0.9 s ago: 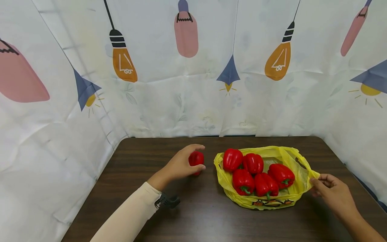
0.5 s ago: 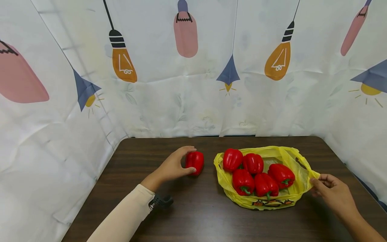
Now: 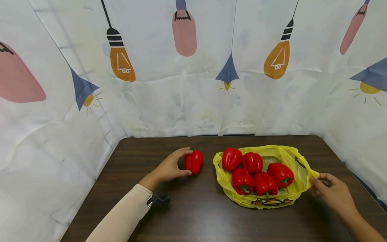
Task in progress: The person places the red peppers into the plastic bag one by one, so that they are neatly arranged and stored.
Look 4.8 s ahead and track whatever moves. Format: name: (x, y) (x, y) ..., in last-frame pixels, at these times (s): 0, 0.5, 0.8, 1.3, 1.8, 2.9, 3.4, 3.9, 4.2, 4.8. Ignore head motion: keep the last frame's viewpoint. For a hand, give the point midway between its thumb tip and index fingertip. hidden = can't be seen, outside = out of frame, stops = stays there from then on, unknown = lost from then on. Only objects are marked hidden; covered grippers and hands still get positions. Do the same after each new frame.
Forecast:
red bell pepper: (193, 163) (194, 162) (193, 157) (199, 150) (211, 147) (235, 146) (245, 148) (253, 149) (256, 150) (264, 151)
left hand: (186, 164) (185, 163) (185, 159) (191, 152) (203, 149) (228, 148) (239, 151) (247, 152) (251, 152) (260, 154)

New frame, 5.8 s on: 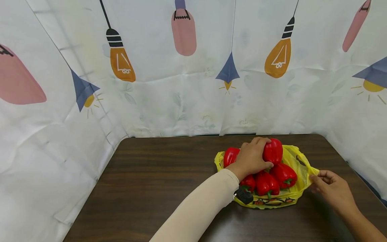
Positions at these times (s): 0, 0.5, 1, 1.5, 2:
left hand: (268, 154) (270, 157) (260, 152) (241, 145) (218, 149)

